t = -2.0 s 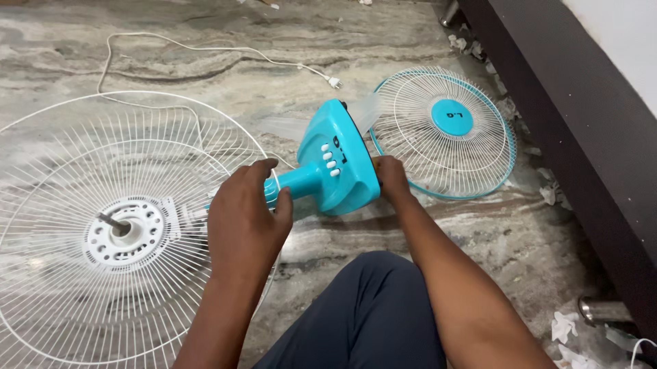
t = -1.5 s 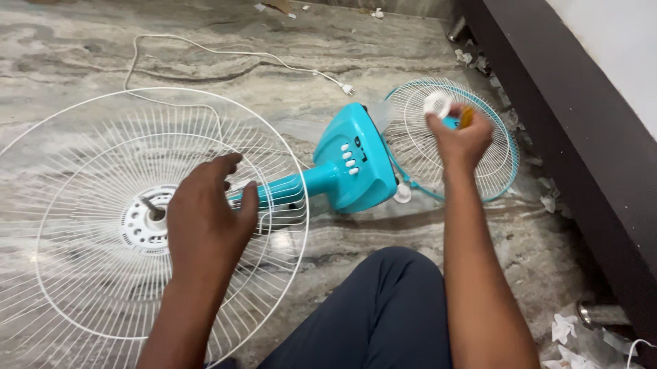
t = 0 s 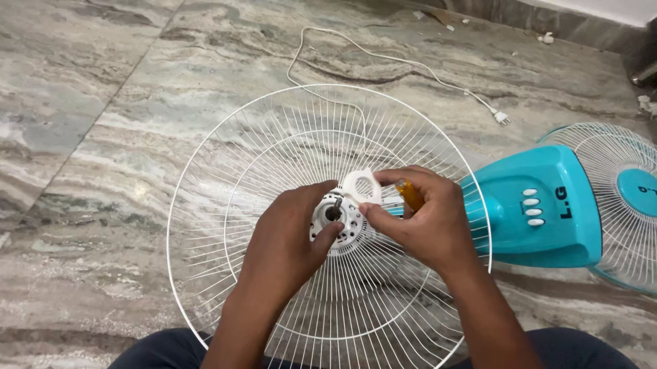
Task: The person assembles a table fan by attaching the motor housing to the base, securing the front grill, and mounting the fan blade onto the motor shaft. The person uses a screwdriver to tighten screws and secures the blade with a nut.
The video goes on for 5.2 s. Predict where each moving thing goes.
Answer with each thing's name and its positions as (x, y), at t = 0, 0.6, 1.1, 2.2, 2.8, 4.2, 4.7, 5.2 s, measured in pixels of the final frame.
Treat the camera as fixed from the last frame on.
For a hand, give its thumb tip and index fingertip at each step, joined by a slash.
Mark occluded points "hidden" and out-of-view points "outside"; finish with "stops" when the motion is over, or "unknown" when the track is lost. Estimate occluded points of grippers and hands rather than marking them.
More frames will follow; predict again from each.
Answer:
white plastic lock nut: (361, 188) (339, 213) stops
yellow screwdriver: (410, 195) (374, 214) (370, 216) (370, 216) (370, 218) (379, 208) stops
left hand: (342, 227)/(336, 185) (334, 231)/(328, 202) (329, 233)/(322, 208) (323, 226)/(321, 207) (330, 229)/(320, 189) (302, 230)/(319, 185) (303, 231)/(321, 188) (324, 228)/(323, 192)
right hand: (365, 208)/(374, 179) (347, 231)/(349, 204) (346, 235)/(349, 209) (344, 232)/(354, 217) (341, 240)/(341, 183) (378, 220)/(357, 170) (378, 219)/(354, 172) (374, 218)/(351, 175)

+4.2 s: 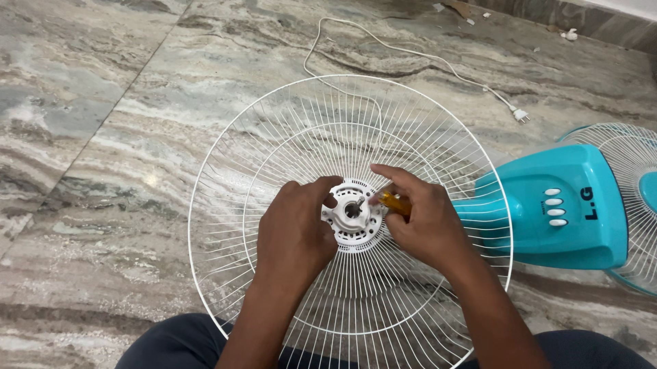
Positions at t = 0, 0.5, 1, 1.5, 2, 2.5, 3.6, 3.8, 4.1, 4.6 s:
left hand: (319, 224)/(337, 179) (319, 226)/(339, 182) (341, 223)/(341, 186) (343, 231)/(342, 189) (324, 219)/(337, 184) (344, 230)/(344, 180) (336, 215)/(344, 179) (335, 221)/(344, 191) (339, 223)/(343, 187) (340, 227)/(350, 180)
right hand: (394, 217)/(374, 165) (394, 216)/(371, 168) (390, 214)/(368, 170) (388, 212)/(366, 171) (390, 211)/(367, 174) (388, 219)/(362, 176) (382, 216)/(364, 176) (377, 216)/(359, 174) (365, 220)/(360, 177) (368, 220)/(358, 177)

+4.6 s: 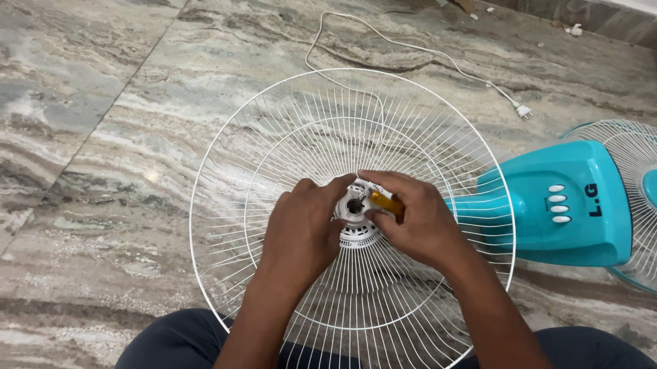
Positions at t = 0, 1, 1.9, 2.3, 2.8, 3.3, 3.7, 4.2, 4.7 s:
yellow screwdriver: (387, 203) (419, 195) outside hidden hidden hidden (593, 324) stops
left hand: (339, 223)/(349, 177) (338, 220)/(341, 198) (346, 222)/(339, 197) (339, 220)/(339, 193) (342, 226)/(342, 198) (326, 217)/(323, 200) (328, 207)/(325, 201) (341, 233)/(337, 197) (328, 213)/(331, 191)
right hand: (368, 216)/(357, 173) (407, 194)/(411, 183) outside (598, 359)/(609, 361) outside (358, 234)/(355, 183) (355, 236)/(353, 192) (351, 243)/(351, 179) (352, 230)/(340, 187)

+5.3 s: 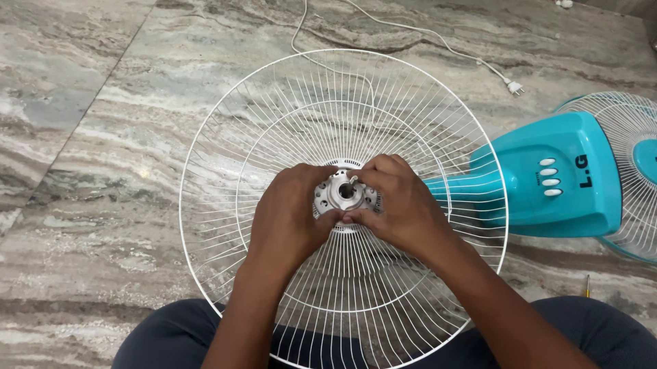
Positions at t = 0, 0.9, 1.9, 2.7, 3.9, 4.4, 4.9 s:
left hand: (338, 216)/(332, 170) (326, 199)/(328, 158) (332, 202)/(344, 159) (341, 215)/(331, 161) (333, 208)/(337, 170) (341, 209)/(338, 150) (334, 200)/(339, 169)
right hand: (342, 223)/(353, 181) (353, 212)/(339, 168) (342, 219)/(349, 179) (350, 221)/(346, 178) (345, 216)/(350, 189) (357, 202)/(354, 174) (346, 213)/(352, 170)

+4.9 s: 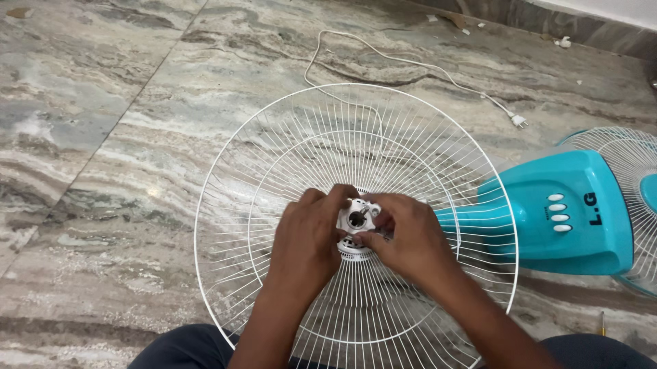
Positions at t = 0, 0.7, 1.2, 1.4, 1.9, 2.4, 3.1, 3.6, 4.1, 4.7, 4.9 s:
left hand: (345, 226)/(352, 197) (339, 222)/(341, 204) (331, 221)/(331, 206) (336, 227)/(336, 205) (332, 231)/(334, 194) (334, 228)/(340, 193) (369, 240)/(342, 186) (368, 234)/(350, 188) (362, 238)/(342, 210) (361, 241)/(339, 226) (358, 238)/(340, 233)
right hand: (356, 239)/(363, 196) (355, 237)/(356, 200) (359, 242)/(347, 198) (360, 237)/(350, 205) (359, 237)/(351, 209) (355, 242)/(354, 206) (376, 220)/(351, 185) (376, 219)/(360, 186) (365, 231)/(352, 192) (368, 229)/(356, 202) (367, 228)/(357, 203)

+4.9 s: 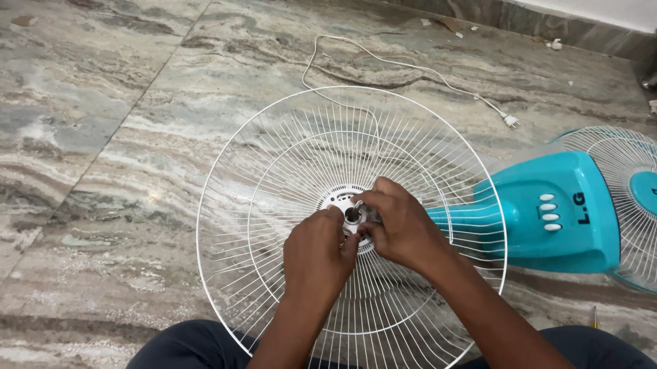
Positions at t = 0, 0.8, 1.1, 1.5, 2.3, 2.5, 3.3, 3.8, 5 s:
white plastic lock nut: (352, 215) (350, 215) (352, 216) (349, 218) (349, 213) (351, 213) (346, 217) (355, 212) (370, 208)
left hand: (356, 237)/(339, 232) (345, 238)/(336, 232) (353, 239)/(336, 228) (343, 237)/(334, 230) (342, 230)/(338, 202) (344, 230)/(337, 205) (335, 229)/(330, 199) (340, 231)/(332, 203) (364, 207)/(357, 196)
right hand: (365, 228)/(355, 204) (351, 233)/(362, 215) (355, 234)/(358, 213) (351, 233)/(365, 218) (343, 233)/(365, 216) (352, 235)/(361, 201) (349, 229)/(361, 212) (370, 227)/(373, 198) (386, 242)/(387, 222)

